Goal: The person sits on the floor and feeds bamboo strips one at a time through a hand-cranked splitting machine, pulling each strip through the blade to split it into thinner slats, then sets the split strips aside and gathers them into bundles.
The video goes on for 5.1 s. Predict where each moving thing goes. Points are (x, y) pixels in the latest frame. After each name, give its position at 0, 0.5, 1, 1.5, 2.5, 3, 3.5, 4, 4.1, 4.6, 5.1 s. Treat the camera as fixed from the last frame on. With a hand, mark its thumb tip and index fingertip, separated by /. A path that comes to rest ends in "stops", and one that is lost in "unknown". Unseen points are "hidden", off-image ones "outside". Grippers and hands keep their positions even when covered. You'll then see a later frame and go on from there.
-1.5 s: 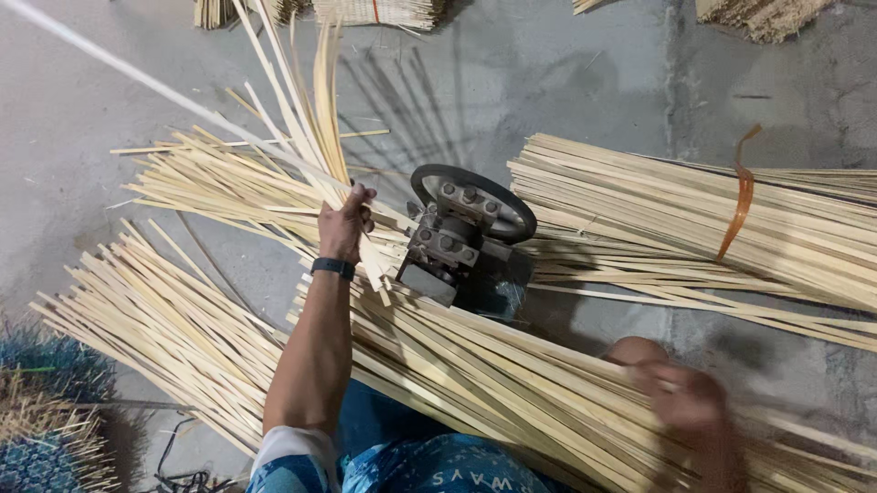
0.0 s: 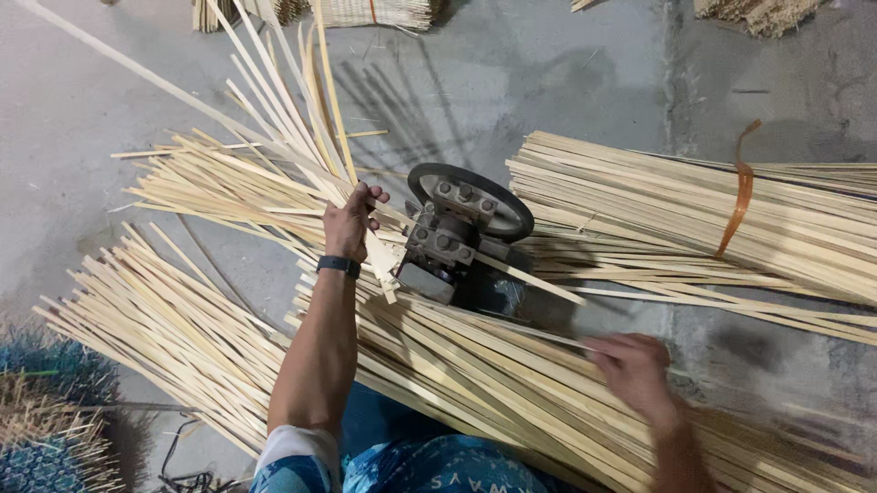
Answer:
bunch of split bamboo slats: (310, 144) (282, 149) (299, 143) (305, 134) (307, 131) (304, 128) (264, 150) (312, 133) stops
bamboo strip: (658, 367) (654, 343) (473, 256) (191, 109) hidden hidden hidden hidden hidden hidden hidden
bamboo strip: hidden hidden hidden (693, 380) (532, 277) (220, 129) hidden hidden hidden hidden hidden
bamboo strip: hidden hidden hidden hidden (648, 383) (692, 385) (673, 349) (590, 297) (489, 261) (183, 100) hidden
bamboo strip: hidden hidden hidden hidden hidden hidden hidden hidden (653, 384) (663, 378) (690, 360)
left hand: (364, 184)/(366, 186) (323, 179)/(329, 185) (362, 188)/(362, 191) (361, 182)/(363, 188) (364, 186)/(363, 189) (354, 182)/(357, 186) (306, 177)/(318, 180) (363, 191)/(360, 192) (369, 193)/(365, 194) (365, 190)/(362, 190) (360, 176)/(360, 180)
right hand: (585, 356)/(583, 345) (632, 345)/(635, 329) (535, 346)/(537, 342) (640, 376)/(649, 361) (548, 347)/(548, 344) (612, 362)/(607, 346) (658, 352)/(662, 339) (536, 348)/(541, 337) (542, 348)/(543, 342) (612, 368)/(612, 358) (709, 373)/(717, 364)

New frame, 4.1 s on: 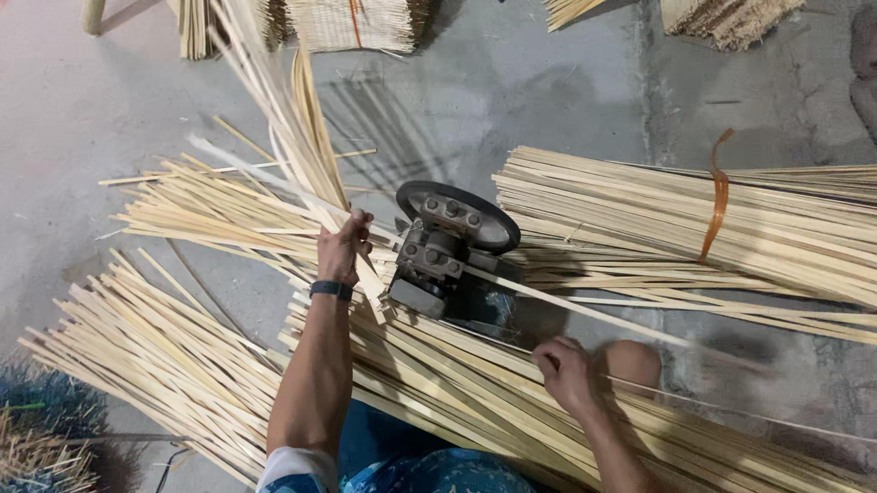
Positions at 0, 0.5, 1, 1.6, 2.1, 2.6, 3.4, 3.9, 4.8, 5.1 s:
bunch of split bamboo slats: (304, 153) (302, 157) (300, 151) (217, 137) (262, 158) (277, 161) (102, 360) (137, 389) hidden hidden
bamboo strip: (480, 274) (174, 128) hidden hidden hidden hidden hidden hidden hidden hidden
bamboo strip: (644, 389) (654, 382) (679, 363) (677, 368) (455, 265) (170, 133) hidden hidden hidden hidden
left hand: (359, 212)/(356, 213) (355, 209)/(353, 209) (350, 196)/(350, 200) (261, 138)/(264, 148) (337, 208)/(342, 210) (347, 201)/(349, 201) (181, 367)/(209, 371) (281, 354)/(264, 342) (349, 181)/(370, 181) (321, 198)/(334, 197)
right hand: (535, 358)/(535, 351) (603, 374)/(604, 364) (697, 375)/(705, 366) (657, 366)/(662, 352) (523, 361)/(528, 345) (523, 360)/(529, 348) (536, 348)/(541, 335) (517, 366)/(530, 352) (502, 359)/(518, 358) (498, 352)/(508, 352)

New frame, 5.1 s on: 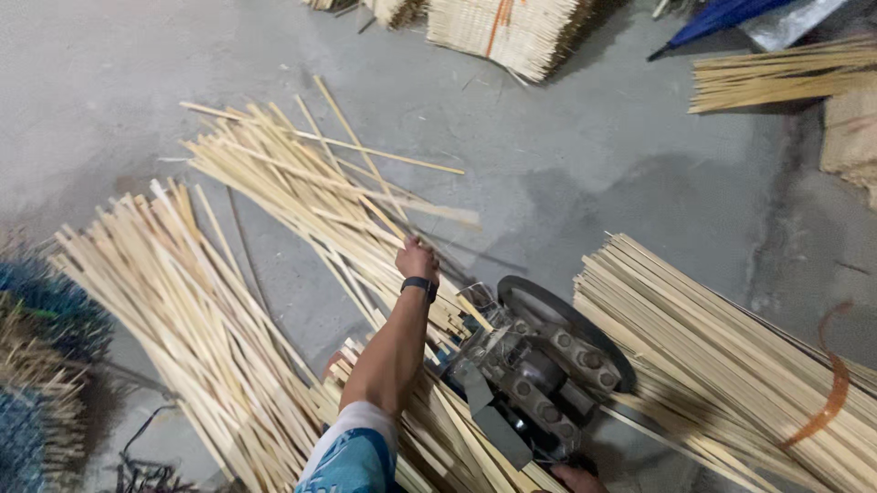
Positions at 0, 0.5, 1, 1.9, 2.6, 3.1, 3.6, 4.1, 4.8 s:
bunch of split bamboo slats: hidden hidden hidden hidden hidden hidden hidden (364, 198) (409, 221)
bundle of unsplit bamboo strips: (438, 438) (438, 438) (438, 438) (485, 486) outside stops
bamboo strip: hidden hidden hidden hidden outside (620, 473) (379, 237) hidden hidden
bamboo strip: hidden hidden hidden hidden hidden hidden hidden outside (506, 351)
left hand: (407, 229)/(420, 232) (368, 184)/(380, 188) (362, 193)/(382, 183) (414, 423)/(377, 391) (455, 340)/(445, 316) (451, 290)/(456, 300) (448, 285)/(449, 299) (398, 262)/(409, 258) (432, 270)/(436, 279)
right hand: (533, 468)/(536, 462) (532, 479)/(529, 465) (532, 472)/(527, 461) (567, 474)/(571, 461) outside outside/(554, 478) outside outside outside

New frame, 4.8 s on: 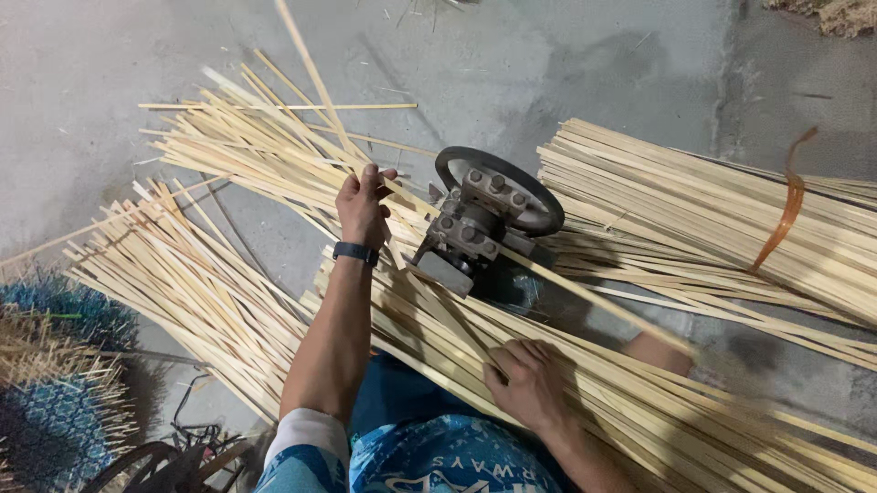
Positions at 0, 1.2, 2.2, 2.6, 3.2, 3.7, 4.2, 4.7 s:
bunch of split bamboo slats: (336, 123) (330, 137) (346, 114) (288, 125) (353, 130) (327, 115) (331, 127) (338, 118)
bamboo strip: hidden (628, 327) (254, 88) hidden hidden hidden hidden hidden
bamboo strip: hidden hidden (689, 366) (618, 323) (377, 172) hidden hidden hidden
bamboo strip: hidden hidden hidden hidden hidden (693, 372) (604, 306) (338, 145)
left hand: (371, 165)/(379, 175) (356, 168)/(361, 187) (378, 163)/(384, 175) (333, 160)/(336, 173) (377, 163)/(384, 177) (353, 151)/(360, 162) (369, 167)/(371, 175) (380, 162)/(391, 175)
right hand: (487, 368)/(489, 357) (620, 333)/(621, 316) (688, 361)/(692, 359) (596, 323)/(598, 304) (558, 353)/(563, 348) (681, 368)/(690, 368) (538, 329)/(543, 312) (610, 357)/(613, 351)

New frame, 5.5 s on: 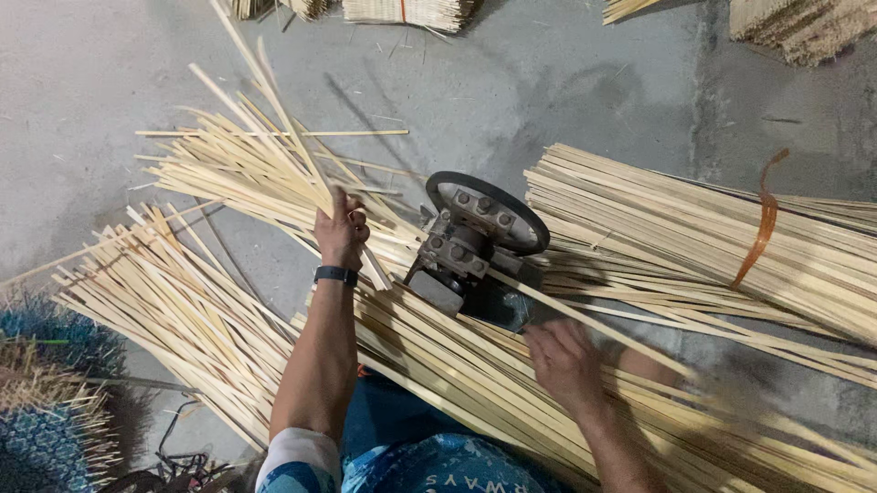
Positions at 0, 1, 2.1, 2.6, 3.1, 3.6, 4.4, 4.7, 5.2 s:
bunch of split bamboo slats: (295, 151) (295, 147) (341, 139) (278, 143) (326, 150) (333, 149) (291, 143) (312, 157) (324, 159)
bamboo strip: (589, 322) (183, 102) hidden hidden hidden hidden hidden hidden hidden
bamboo strip: hidden (678, 381) (291, 142) hidden hidden hidden hidden hidden hidden
bamboo strip: hidden hidden hidden (693, 402) (647, 366) (416, 231) hidden hidden hidden
bamboo strip: hidden hidden hidden hidden hidden hidden (663, 371) (598, 332) (363, 192)
left hand: (337, 186)/(345, 195) (331, 177)/(340, 183) (376, 187)/(378, 192) (313, 184)/(324, 190) (373, 201)/(371, 202) (376, 188)/(380, 201) (332, 179)/(343, 184) (368, 202)/(360, 203) (388, 191)/(387, 198)
right hand: (527, 341)/(530, 328) (656, 391)/(647, 364) (612, 375)/(613, 371) (725, 424)/(721, 406) (616, 346)/(614, 340) (556, 360)/(554, 351) (641, 365)/(645, 353) (551, 340)/(556, 326) (540, 361)/(538, 358)

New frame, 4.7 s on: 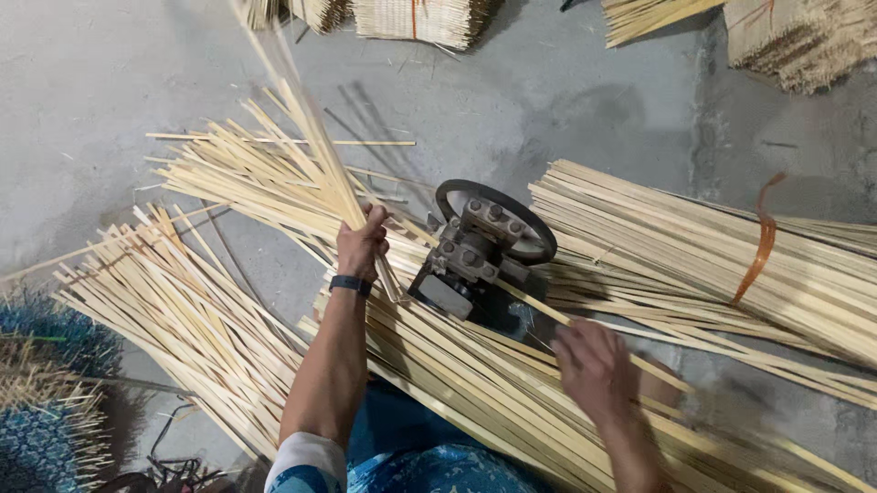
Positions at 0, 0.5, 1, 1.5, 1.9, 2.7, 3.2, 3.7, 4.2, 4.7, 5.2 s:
bunch of split bamboo slats: (326, 162) (338, 164) (286, 131) (221, 178) (142, 243) (160, 378) hidden hidden hidden hidden hidden
bundle of unsplit bamboo strips: (528, 411) (528, 411) (528, 411) (528, 411) (528, 411) (528, 411) (528, 411) (528, 411) (471, 365) (526, 408) (547, 424)
bamboo strip: (603, 342) (374, 198) hidden hidden hidden hidden hidden hidden hidden hidden hidden
thin bamboo slat: hidden hidden hidden hidden (263, 188) (281, 258) (319, 52) (373, 147) (267, 112) hidden hidden
left hand: (379, 207)/(371, 208) (399, 197)/(397, 205) (351, 164)/(344, 164) (286, 235)/(290, 222) (216, 295)/(219, 289) (196, 295)/(184, 265) (190, 297)/(210, 296) (238, 283)/(167, 295) (420, 414)/(413, 333) (415, 352)/(423, 313) (422, 358)/(425, 314)
right hand: (556, 349)/(561, 335) (544, 370)/(543, 367) (537, 370)/(536, 365) (354, 279)/(349, 276) (349, 301)/(342, 310) (563, 268)/(559, 263) (569, 258)/(554, 267) (569, 264)/(572, 248) (455, 193)/(456, 183) (531, 360)/(532, 355) (613, 391)/(618, 402)

